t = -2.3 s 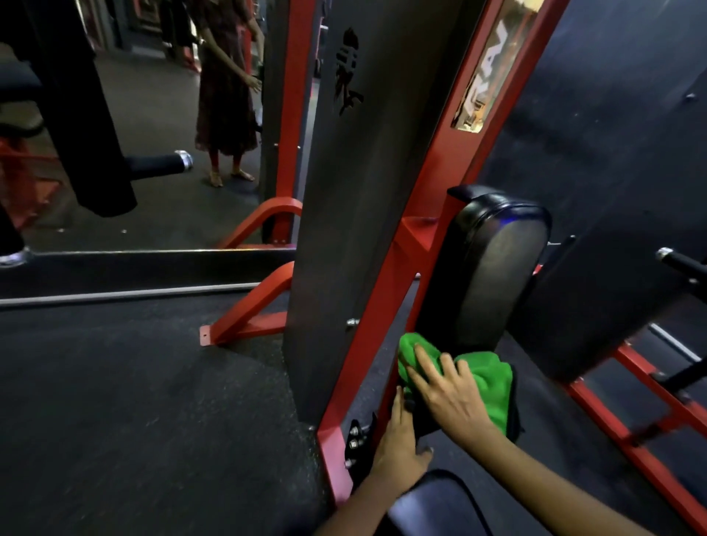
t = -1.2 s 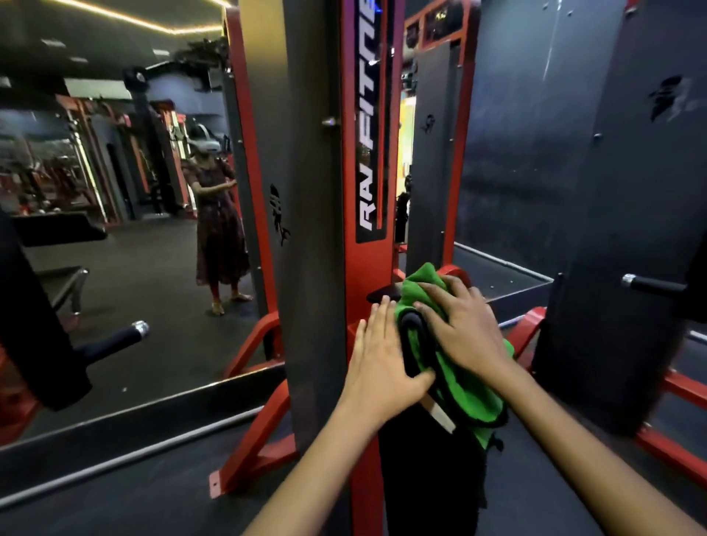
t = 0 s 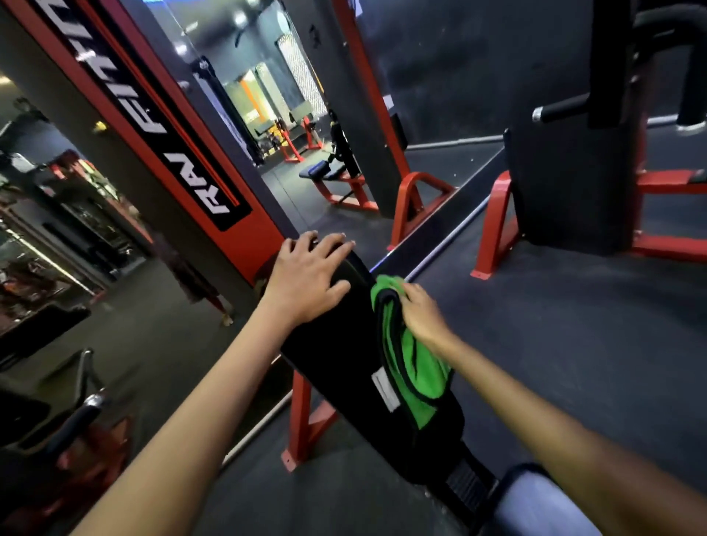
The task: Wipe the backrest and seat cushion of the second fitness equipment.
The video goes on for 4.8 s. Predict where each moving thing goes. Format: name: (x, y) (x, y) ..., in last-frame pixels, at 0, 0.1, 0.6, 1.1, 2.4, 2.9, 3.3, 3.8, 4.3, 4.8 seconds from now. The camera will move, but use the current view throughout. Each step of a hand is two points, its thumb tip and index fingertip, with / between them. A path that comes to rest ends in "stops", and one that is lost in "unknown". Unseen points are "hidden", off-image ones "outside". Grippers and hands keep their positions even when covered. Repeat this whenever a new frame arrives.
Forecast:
green cleaning cloth: (411, 351) (394, 334) (415, 368) (429, 395) (384, 357) (371, 373) (380, 395) (389, 435) (395, 425) (406, 416)
left hand: (350, 281)/(351, 241) (350, 281)/(350, 244) (389, 297)/(375, 265) (407, 335)/(404, 300) (346, 321)/(363, 284) (355, 324)/(365, 288) (357, 325)/(360, 291) (356, 320)/(352, 288) (357, 317)/(355, 280) (361, 326)/(355, 278)
right hand: (394, 292)/(388, 281) (382, 275)/(374, 261) (400, 309)/(397, 299) (423, 342)/(420, 328) (351, 325)/(384, 300) (331, 338)/(359, 304) (359, 333)/(392, 318) (399, 371)/(430, 376) (394, 368)/(428, 366) (400, 363)/(432, 359)

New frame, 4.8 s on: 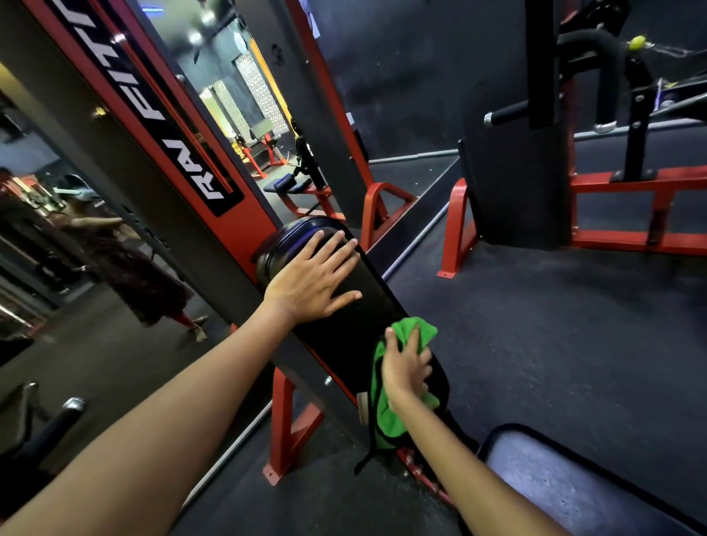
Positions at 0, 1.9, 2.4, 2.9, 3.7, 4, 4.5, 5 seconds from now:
green cleaning cloth: (400, 379) hidden hidden hidden outside outside outside outside

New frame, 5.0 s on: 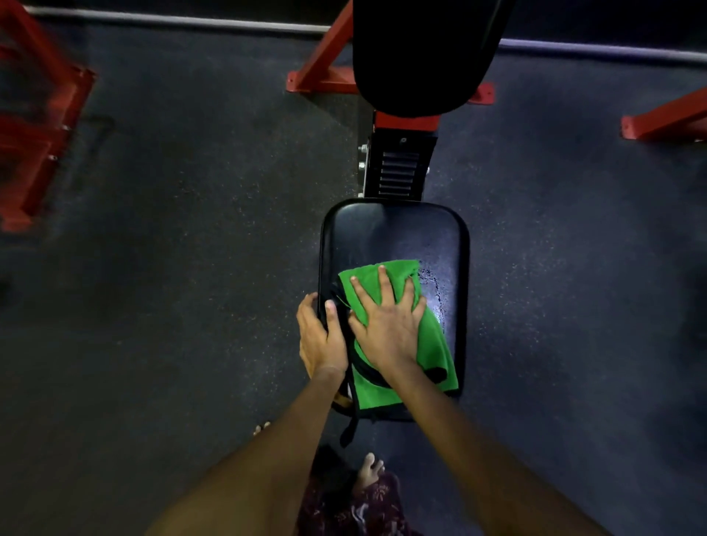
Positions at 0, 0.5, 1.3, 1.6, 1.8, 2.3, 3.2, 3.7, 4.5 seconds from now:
green cleaning cloth: (395, 334) (417, 349) (425, 363) (402, 340) (429, 321) (417, 293) (415, 291) (403, 282) (437, 257)
left hand: (329, 300)/(316, 291) (318, 302)/(315, 295) (316, 304)/(313, 300) (318, 308)/(315, 305) (320, 309)/(317, 304) (320, 308)/(313, 298) (322, 308)/(307, 291) (336, 302)/(306, 291) (343, 299)/(312, 292)
right hand: (348, 310)/(355, 272) (376, 328)/(374, 288) (390, 346)/(390, 303) (357, 329)/(353, 291) (391, 298)/(392, 265) (379, 273)/(380, 241) (375, 288)/(363, 257) (363, 286)/(347, 261) (406, 233)/(417, 207)

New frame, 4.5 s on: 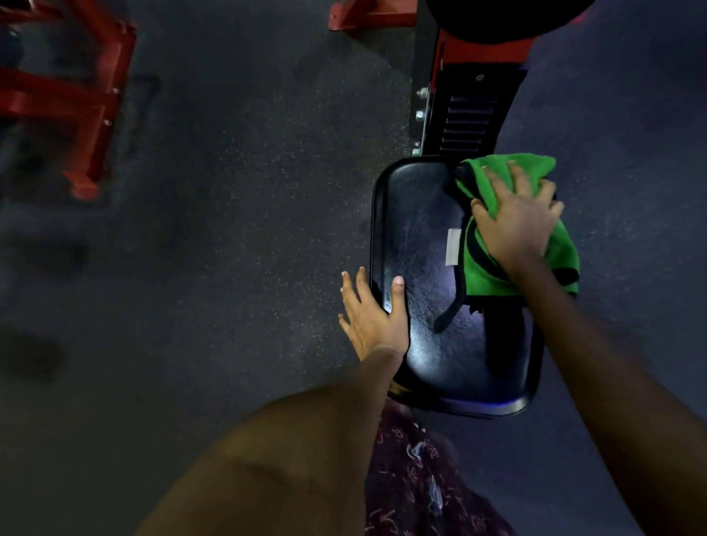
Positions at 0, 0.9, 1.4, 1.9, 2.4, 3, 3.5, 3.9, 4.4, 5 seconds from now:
green cleaning cloth: (514, 229) (498, 359) (478, 370) (512, 386) (521, 377) (531, 362) (538, 330) (553, 305) (552, 269) (547, 287)
left hand: (400, 279)/(363, 267) (396, 277)/(364, 268) (390, 276)/(364, 268) (386, 276)/(362, 270) (391, 277)/(365, 271) (463, 295)/(435, 264) (492, 253)/(485, 217) (505, 251)/(484, 218) stops
right hand: (476, 200)/(492, 166) (451, 339)/(464, 294) (432, 361)/(441, 313) (464, 381)/(473, 329) (482, 347)/(497, 302) (500, 329)/(513, 286) (527, 285)/(547, 255) (536, 263)/(544, 231) (532, 232)/(548, 200) (524, 251)/(550, 216)

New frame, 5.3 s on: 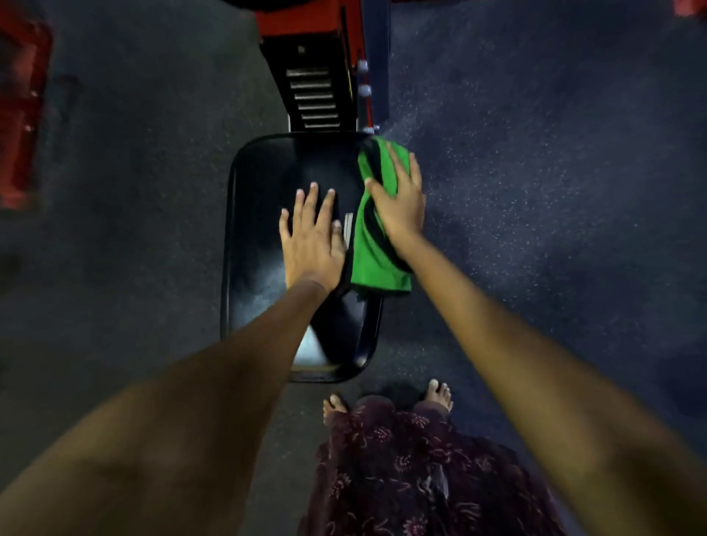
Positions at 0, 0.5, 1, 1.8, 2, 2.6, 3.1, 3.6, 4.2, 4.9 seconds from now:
green cleaning cloth: (384, 219) (368, 328) (346, 358) (349, 361) (316, 360) (266, 263) (253, 258) (255, 215) (253, 234) (271, 171)
left hand: (335, 221)/(328, 190) (293, 258)/(292, 248) (261, 336)/(216, 313) (152, 339)/(217, 321) (153, 335)/(207, 327) (182, 312)/(195, 306) (209, 292)/(199, 302) (222, 297)/(230, 295) (228, 298)/(230, 298) (225, 299)/(215, 287)
right hand: (365, 179)/(389, 144) (351, 293)/(367, 254) (343, 388)/(282, 380) (355, 389)/(287, 380) (316, 391)/(255, 379) (213, 278)/(221, 252) (215, 286)/(227, 265) (203, 241)/(223, 211) (203, 276)/(223, 242) (218, 189)/(229, 161)

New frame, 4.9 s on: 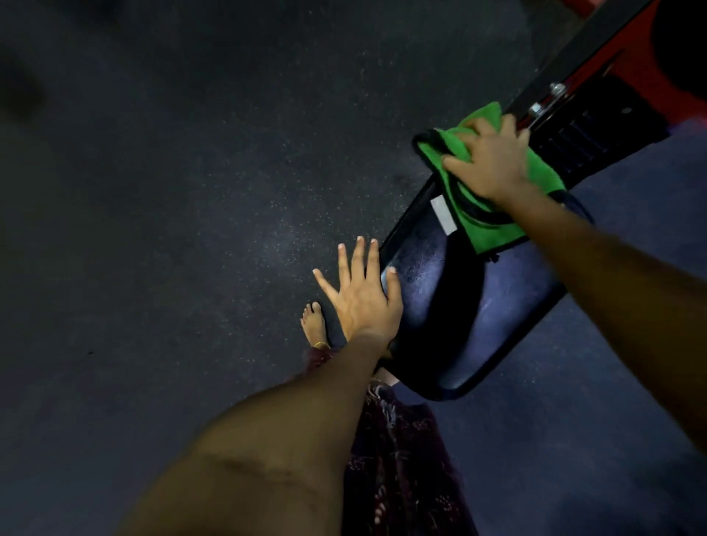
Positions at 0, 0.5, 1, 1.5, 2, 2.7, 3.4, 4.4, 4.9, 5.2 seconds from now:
green cleaning cloth: (489, 180) (486, 189) (460, 265) (479, 263) (520, 281) (564, 235) (508, 291) (478, 303) (436, 357) (428, 368)
left hand: (389, 267)/(370, 239) (390, 267)/(371, 241) (397, 264)/(367, 238) (426, 277)/(364, 241) (383, 239)/(371, 235) (438, 212)/(421, 181) (432, 213)/(419, 180) (426, 211)/(421, 203) (407, 301)/(398, 279) (426, 302)/(413, 308)
right hand: (437, 159)/(456, 136) (440, 166)/(451, 140) (413, 248)/(435, 207) (415, 249)/(444, 200) (480, 265)/(487, 224) (527, 212)/(543, 175) (463, 275)/(484, 233) (437, 284)/(454, 241) (381, 373)/(395, 328) (402, 317)/(415, 280)

